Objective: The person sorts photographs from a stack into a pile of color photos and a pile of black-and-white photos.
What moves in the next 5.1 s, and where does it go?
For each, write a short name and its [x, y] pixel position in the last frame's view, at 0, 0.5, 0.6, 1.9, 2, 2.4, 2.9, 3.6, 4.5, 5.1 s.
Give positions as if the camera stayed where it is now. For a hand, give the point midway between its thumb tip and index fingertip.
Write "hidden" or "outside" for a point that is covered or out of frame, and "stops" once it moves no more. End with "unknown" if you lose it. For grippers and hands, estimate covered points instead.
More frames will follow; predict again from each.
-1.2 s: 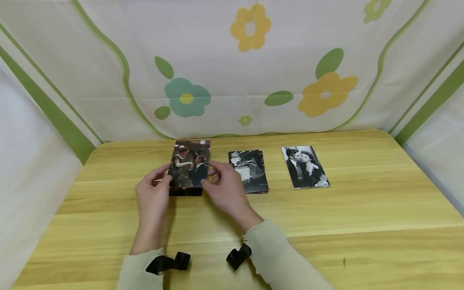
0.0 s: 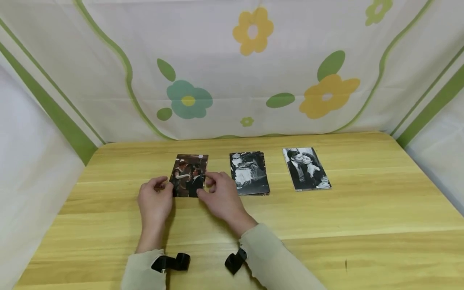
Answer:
left hand: [165, 182] [208, 174] [219, 175] [237, 187] [238, 187] [236, 185] [236, 186] [236, 185] [235, 179] [232, 175]
right hand: [200, 183] [245, 168] [256, 167] [271, 180] [269, 180] [265, 182] [265, 183] [265, 182] [265, 176] [264, 173]

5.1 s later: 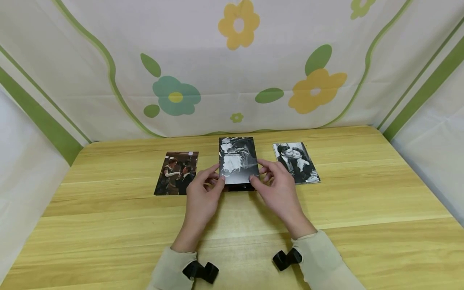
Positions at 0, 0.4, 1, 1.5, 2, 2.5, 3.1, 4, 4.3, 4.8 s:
black-and-white photo with bright white patch: [239, 160] [238, 160] [238, 161] [245, 160] [294, 154] [302, 155] [297, 163] stops
left hand: [222, 172] [221, 173] [221, 173] [230, 172] [282, 164] [292, 164] [289, 177] [217, 180] [202, 178] [208, 181]
right hand: [254, 169] [253, 169] [252, 171] [261, 167] [312, 155] [319, 159] [315, 169] [278, 164] [273, 165] [268, 170]

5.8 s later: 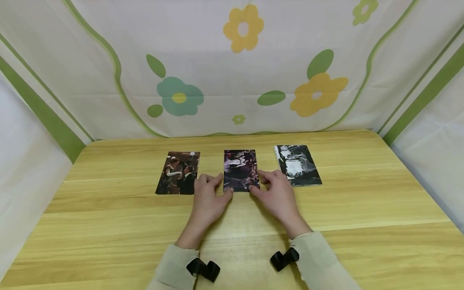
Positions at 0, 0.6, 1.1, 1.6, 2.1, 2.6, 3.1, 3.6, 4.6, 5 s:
purple-toned color photo: [241, 170] [240, 171] [241, 169] [240, 166] [240, 161] [218, 164] [172, 167] [178, 172] stops
left hand: [226, 183] [226, 182] [226, 181] [224, 178] [222, 171] [198, 173] [150, 178] [157, 183] [192, 177] [212, 182]
right hand: [255, 180] [254, 180] [255, 180] [256, 172] [255, 167] [233, 173] [185, 176] [188, 181] [235, 174] [259, 173]

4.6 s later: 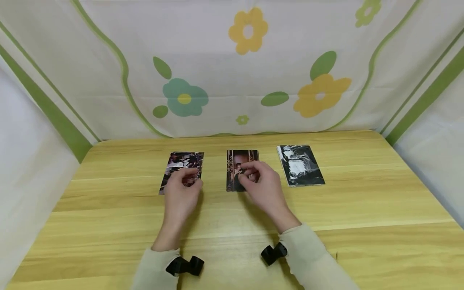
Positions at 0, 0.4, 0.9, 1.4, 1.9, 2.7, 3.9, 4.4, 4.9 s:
left hand: [197, 176] [216, 182] [222, 183] [223, 185] [226, 186] [231, 183] [230, 178] stops
right hand: [240, 173] [263, 173] [274, 172] [270, 176] [265, 177] [256, 178] [254, 179] [256, 178] [259, 177]

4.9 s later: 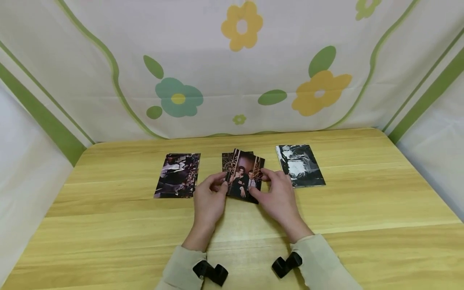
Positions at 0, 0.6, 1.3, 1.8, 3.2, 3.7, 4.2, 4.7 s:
color photo of seated pair in black and white outfits: [244, 176] [240, 169] [238, 164] [208, 166] [179, 176] stops
left hand: [225, 179] [221, 179] [218, 174] [187, 176] [168, 179] [218, 187] [224, 188] [226, 185]
right hand: [257, 179] [256, 174] [256, 168] [222, 175] [202, 184] [252, 175] [262, 177] [257, 179]

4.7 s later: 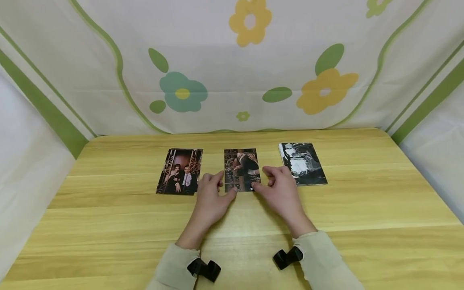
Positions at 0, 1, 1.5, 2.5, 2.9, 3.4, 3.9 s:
brown-toned color photo of crouching figure: [242, 170] [242, 171] [241, 171] [241, 172] [243, 170] [246, 162] [234, 163]
left hand: [229, 182] [230, 179] [228, 183] [226, 179] [225, 174] [225, 168] [213, 166]
right hand: [260, 176] [256, 178] [254, 179] [254, 179] [255, 177] [258, 166] [247, 168]

